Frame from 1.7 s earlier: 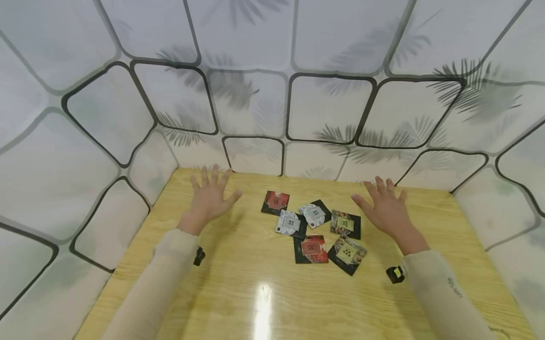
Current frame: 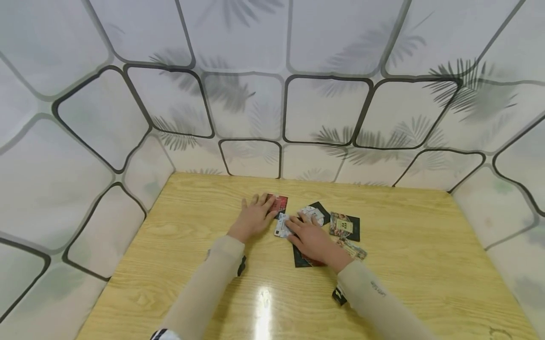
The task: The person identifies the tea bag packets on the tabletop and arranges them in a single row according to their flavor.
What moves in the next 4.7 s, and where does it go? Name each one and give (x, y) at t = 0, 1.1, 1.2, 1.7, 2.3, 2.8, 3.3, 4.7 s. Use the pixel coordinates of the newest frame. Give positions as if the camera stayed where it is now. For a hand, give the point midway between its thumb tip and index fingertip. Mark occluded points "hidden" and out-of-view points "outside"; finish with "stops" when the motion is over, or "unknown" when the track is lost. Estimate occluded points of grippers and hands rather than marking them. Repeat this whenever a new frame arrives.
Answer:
red and black tea bag packet: (274, 206) (259, 206) (254, 206) (239, 204) (225, 204) (207, 203) (201, 203) (202, 204)
left hand: (276, 203) (260, 204) (257, 204) (241, 203) (226, 201) (208, 201) stops
right hand: (286, 229) (285, 229) (286, 229) (286, 229) (287, 226) (288, 224) (289, 223) (299, 253)

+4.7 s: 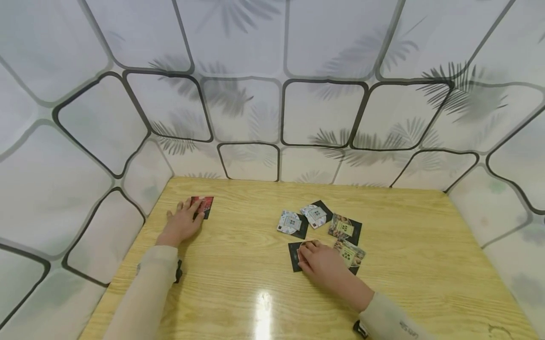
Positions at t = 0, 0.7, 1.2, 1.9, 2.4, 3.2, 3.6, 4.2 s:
red and black tea bag packet: (305, 256) (287, 255) (277, 247) (266, 238) (258, 229) (243, 222) (236, 217) (231, 213)
right hand: (299, 255) (282, 256) (276, 249) (263, 240) (255, 231) (239, 223) (233, 218) (228, 215)

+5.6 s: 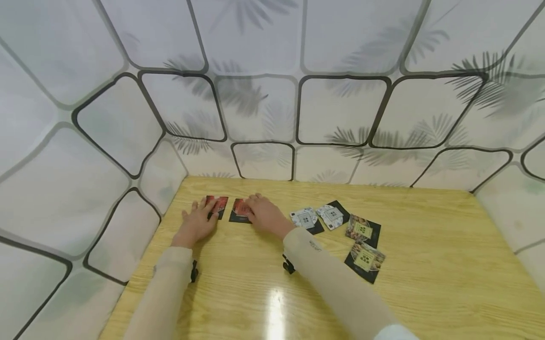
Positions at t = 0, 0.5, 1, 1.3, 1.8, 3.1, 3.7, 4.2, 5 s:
white and black tea bag packet: (307, 222) (307, 222) (307, 222) (306, 223) (305, 224) (305, 223) (303, 224) (299, 221) (294, 220)
right hand: (246, 208) (262, 211) (275, 217) (283, 220) (294, 222) (302, 223) (298, 221) (293, 219) (289, 218)

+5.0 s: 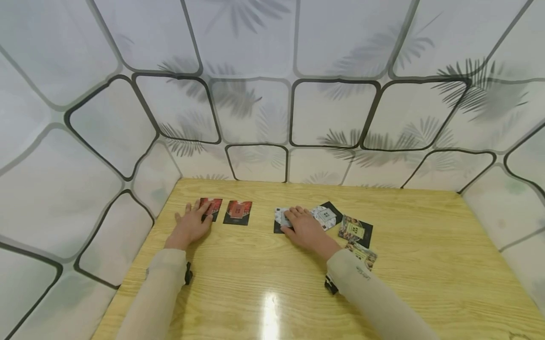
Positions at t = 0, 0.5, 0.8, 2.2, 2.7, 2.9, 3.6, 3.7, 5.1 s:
white and black tea bag packet: (288, 221) (283, 219) (279, 219) (271, 215) stops
right hand: (283, 220) (279, 218) (275, 217) (267, 214) unknown

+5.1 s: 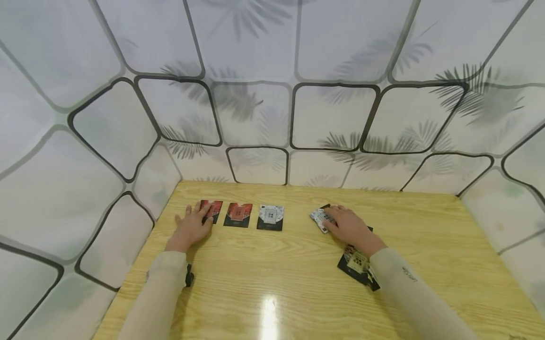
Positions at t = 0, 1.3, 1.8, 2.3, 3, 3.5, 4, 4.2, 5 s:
white and black tea bag packet: (325, 218) (328, 221) (327, 224) (327, 224) (325, 224) (323, 224) (319, 223) (315, 223) (307, 221)
right hand: (323, 215) (325, 216) (325, 217) (323, 220) (319, 221) (320, 222) (315, 221) (311, 221) (303, 220)

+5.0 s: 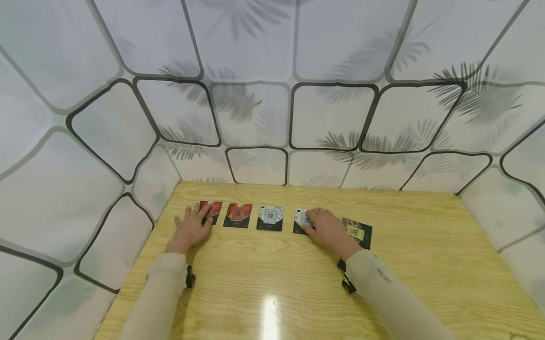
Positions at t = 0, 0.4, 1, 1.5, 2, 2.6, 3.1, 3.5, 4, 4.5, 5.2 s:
yellow and black tea bag packet: (356, 232) (356, 232) (356, 232) (356, 232) (355, 232) (354, 232) (354, 233) (353, 232) (348, 230) (347, 228) (343, 226)
right hand: (303, 219) (300, 219) (295, 219) (298, 216) (320, 212) (339, 217) (346, 227) (345, 229) (338, 227) (340, 228) (334, 229)

